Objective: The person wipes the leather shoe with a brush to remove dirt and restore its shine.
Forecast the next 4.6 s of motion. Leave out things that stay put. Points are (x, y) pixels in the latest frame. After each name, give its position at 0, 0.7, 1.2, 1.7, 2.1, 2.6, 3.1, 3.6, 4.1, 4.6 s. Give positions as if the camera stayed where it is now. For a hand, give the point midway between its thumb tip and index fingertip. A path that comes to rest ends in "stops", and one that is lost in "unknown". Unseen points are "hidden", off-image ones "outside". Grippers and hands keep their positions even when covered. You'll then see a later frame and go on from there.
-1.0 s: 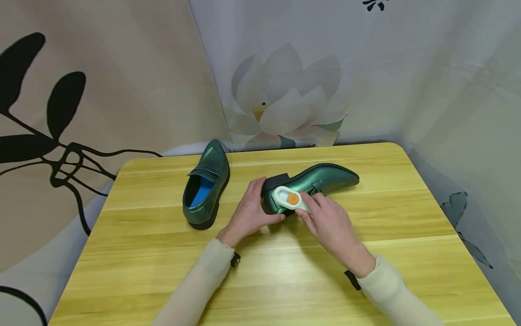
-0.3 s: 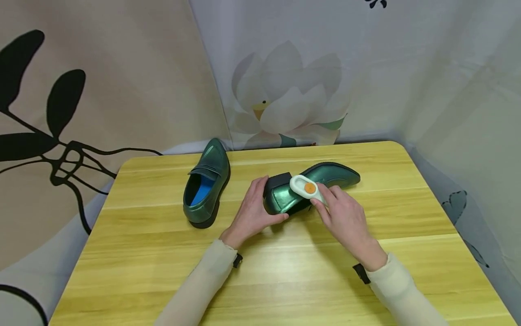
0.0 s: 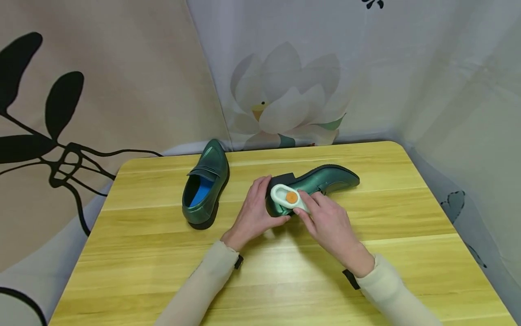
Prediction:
green leather loafer: (312, 184) (308, 195) (308, 196) (308, 197) (313, 193) (313, 193) (313, 191) (311, 189) (311, 187) (309, 185)
white and orange shoe brush: (291, 198) (309, 185) (314, 185) (318, 185) (338, 177) (354, 176) (360, 177) (354, 173) (365, 175) (362, 173)
left hand: (276, 196) (281, 200) (280, 201) (277, 203) (277, 203) (276, 202) (275, 201) (271, 201) stops
right hand: (292, 200) (307, 190) (314, 189) (319, 190) (336, 182) (351, 180) (359, 182) (353, 181) (364, 189) (360, 186)

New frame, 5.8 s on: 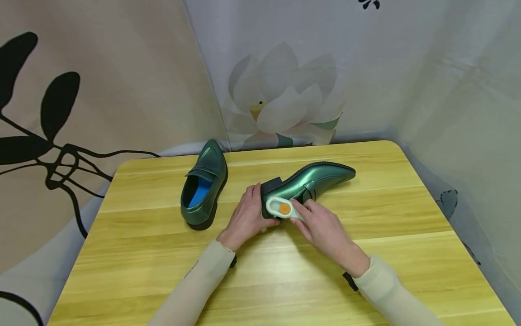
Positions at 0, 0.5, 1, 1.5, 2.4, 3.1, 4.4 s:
white and orange shoe brush: (284, 209) (301, 189) (317, 177) (333, 170) (364, 172) stops
right hand: (289, 208) (303, 192) (319, 181) (332, 176) (359, 186) (361, 187) (365, 187)

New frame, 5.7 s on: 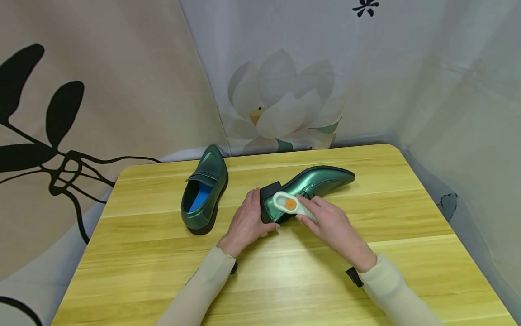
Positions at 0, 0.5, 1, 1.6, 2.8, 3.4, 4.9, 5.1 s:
green leather loafer: (304, 187) (307, 182) (304, 190) (304, 190) (301, 177) (298, 173) (156, 162) (146, 173)
white and orange shoe brush: (291, 205) (307, 189) (345, 173) (369, 173) (358, 166) (361, 165) (352, 165) (350, 165)
left hand: (265, 206) (265, 206) (265, 206) (265, 205) (278, 188) (273, 180) (136, 190) (123, 196)
right hand: (292, 207) (306, 194) (344, 178) (370, 180) (357, 175) (360, 174) (351, 174) (350, 175)

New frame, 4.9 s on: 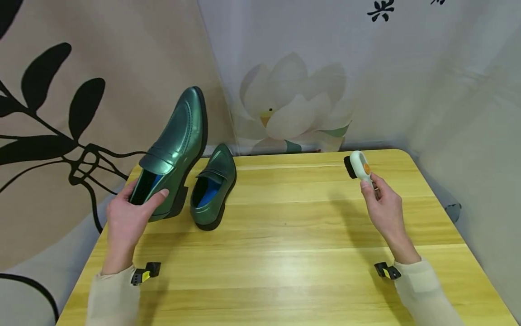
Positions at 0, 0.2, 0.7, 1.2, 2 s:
green leather loafer: (169, 158) (159, 168) (168, 187) (176, 186) (184, 171)
white and orange shoe brush: (361, 168) (359, 169) (357, 170) (354, 172) (330, 191)
left hand: (150, 184) (137, 190) (150, 206) (166, 205) (192, 177)
right hand: (360, 178) (359, 178) (356, 180) (354, 180) (331, 198)

